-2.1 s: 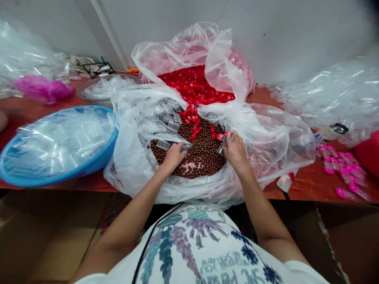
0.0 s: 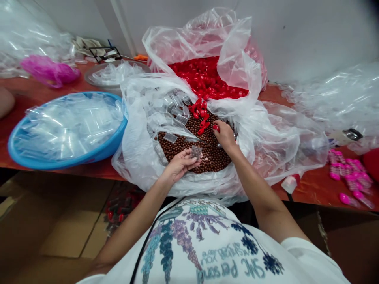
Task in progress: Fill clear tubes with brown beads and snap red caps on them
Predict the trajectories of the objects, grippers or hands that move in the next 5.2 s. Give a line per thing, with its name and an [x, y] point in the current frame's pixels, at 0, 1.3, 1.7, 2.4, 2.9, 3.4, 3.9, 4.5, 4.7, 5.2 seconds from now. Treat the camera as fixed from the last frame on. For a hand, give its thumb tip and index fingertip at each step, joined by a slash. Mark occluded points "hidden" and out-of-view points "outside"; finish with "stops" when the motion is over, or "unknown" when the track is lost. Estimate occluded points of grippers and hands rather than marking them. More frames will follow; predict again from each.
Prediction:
clear plastic tube: [196, 153] [202, 160] [202, 160] [203, 161] [205, 163] stops
red cap: [216, 127] [208, 147] [210, 146] [208, 151] [207, 154] stops
left hand: [197, 160]/[197, 152] [201, 165]/[204, 160] [201, 165]/[204, 161] [202, 166]/[203, 158] [205, 167]/[206, 159] [209, 168]/[210, 160] [207, 168]/[206, 160] [207, 167]/[204, 160] stops
right hand: [215, 130]/[212, 123] [212, 149]/[206, 145] [214, 148]/[208, 144] [212, 153]/[207, 148] [210, 156]/[206, 151] [214, 155]/[209, 151] [204, 171]/[207, 152] [209, 165]/[207, 150] [215, 157]/[208, 152] [203, 171]/[205, 152]

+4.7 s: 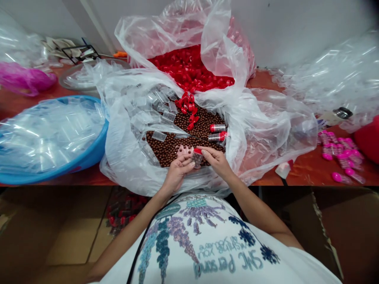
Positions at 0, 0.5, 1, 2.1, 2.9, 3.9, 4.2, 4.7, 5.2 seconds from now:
clear plastic tube: [197, 159] [196, 160] [191, 163] [188, 162] [194, 159] [219, 129] stops
red cap: [198, 151] [197, 151] [192, 155] [189, 155] [195, 151] [226, 129] stops
clear plastic tube: [159, 136] [159, 136] [159, 136] [159, 136] [159, 136] [177, 154] [182, 151] [197, 141] [200, 141]
red cap: hidden hidden hidden hidden hidden [193, 127] [207, 127] [222, 139] [220, 140]
left hand: [196, 164]/[195, 157] [194, 165]/[192, 157] [191, 149]/[197, 154] [182, 147]/[193, 150] [183, 143]/[187, 147] [183, 158]/[179, 151] [185, 154]/[183, 149] [200, 144]/[196, 140] [200, 145]/[197, 137]
right hand: [203, 152]/[197, 148] [193, 167]/[194, 148] [191, 172]/[191, 151] [189, 167]/[190, 146] [193, 166]/[194, 147] [196, 128]/[193, 127] [208, 131]/[206, 121] [222, 146]/[225, 134] [221, 146]/[220, 138]

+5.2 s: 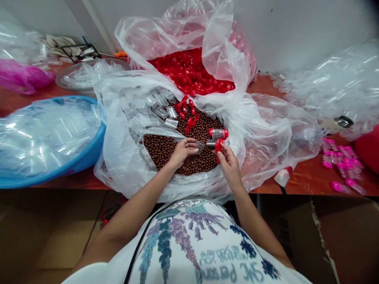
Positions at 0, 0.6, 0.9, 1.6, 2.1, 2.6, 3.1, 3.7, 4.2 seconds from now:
clear plastic tube: [199, 147] [190, 153] [188, 154] [188, 158] [189, 161] stops
red cap: [219, 147] [204, 145] [200, 145] [195, 149] [189, 152] [189, 155] [189, 156] [189, 155] [192, 157]
left hand: [199, 151]/[195, 142] [191, 157]/[191, 147] [188, 159]/[188, 147] [188, 162]/[190, 151] [188, 165]/[188, 153] [188, 167]/[188, 156] [187, 167]/[187, 156] [187, 166]/[187, 155] [191, 168]/[190, 155]
right hand: [220, 153]/[219, 144] [208, 149]/[205, 141] [204, 148]/[200, 141] [200, 153]/[195, 145] [191, 166]/[188, 152] [196, 160]/[190, 153] [192, 167]/[189, 154] [189, 168]/[191, 150] [200, 156]/[206, 149]

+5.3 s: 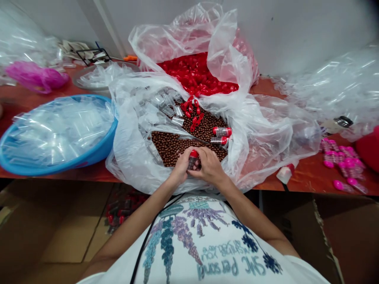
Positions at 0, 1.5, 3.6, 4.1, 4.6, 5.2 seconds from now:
clear plastic tube: [193, 162] [221, 136] hidden hidden hidden hidden
red cap: [194, 154] [226, 135] hidden hidden hidden hidden
left hand: [193, 147]/[198, 156] [217, 142]/[222, 133] unknown
right hand: [190, 169]/[194, 149] [225, 146]/[228, 127] [132, 207]/[132, 187] [186, 145]/[181, 145] [209, 147]/[204, 146] [212, 150]/[207, 149]

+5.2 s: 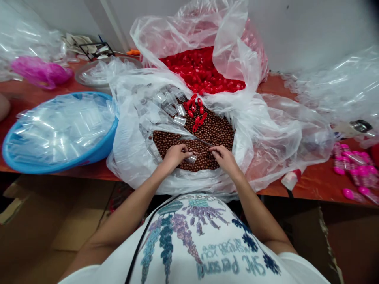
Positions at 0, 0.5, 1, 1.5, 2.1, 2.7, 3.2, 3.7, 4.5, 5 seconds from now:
clear plastic tube: [191, 157] [200, 159] [200, 153] [189, 146] [193, 147] [192, 154] [194, 157] [195, 160] [194, 164] [196, 165]
red cap: hidden hidden hidden [204, 116] [201, 129] [206, 142] [196, 147] [198, 155] [195, 156] [198, 157]
left hand: [193, 154]/[188, 155] [201, 156]/[197, 155] [198, 155]/[199, 152] [191, 150]/[190, 147] [194, 148]/[193, 145] [195, 155]/[194, 149] [195, 157]/[195, 150] [195, 156]/[198, 151] [192, 149]/[202, 148] [190, 146]/[205, 150]
right hand: [214, 152]/[209, 151] [217, 146]/[212, 143] [212, 133]/[207, 129] [202, 117]/[205, 112] [206, 131]/[208, 127] [211, 146]/[208, 137] [201, 157]/[195, 149] [200, 164]/[198, 150] [196, 173]/[202, 149] [197, 171]/[201, 148]

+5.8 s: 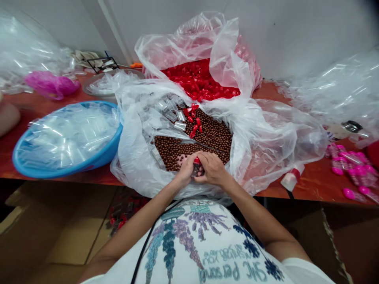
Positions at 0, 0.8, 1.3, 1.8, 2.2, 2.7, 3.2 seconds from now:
clear plastic tube: [197, 168] [224, 141] [224, 139] [224, 139] [224, 139] [224, 139] hidden
red cap: [197, 161] [225, 134] stops
clear plastic tube: hidden [182, 139] [195, 151] [200, 149] [194, 153] [187, 154] [192, 152]
red cap: hidden hidden hidden hidden hidden [194, 139] [203, 139]
left hand: [198, 155]/[205, 154] [183, 141]/[183, 139] [200, 150]/[195, 148] [200, 153]/[199, 147] [196, 156]/[194, 149] [187, 157]/[186, 149] [191, 158]/[189, 148]
right hand: [195, 177]/[195, 157] [215, 149]/[213, 141] [218, 152]/[213, 146] [220, 145]/[212, 140] [209, 139]/[202, 135] [195, 141]/[190, 138] [206, 139]/[206, 135]

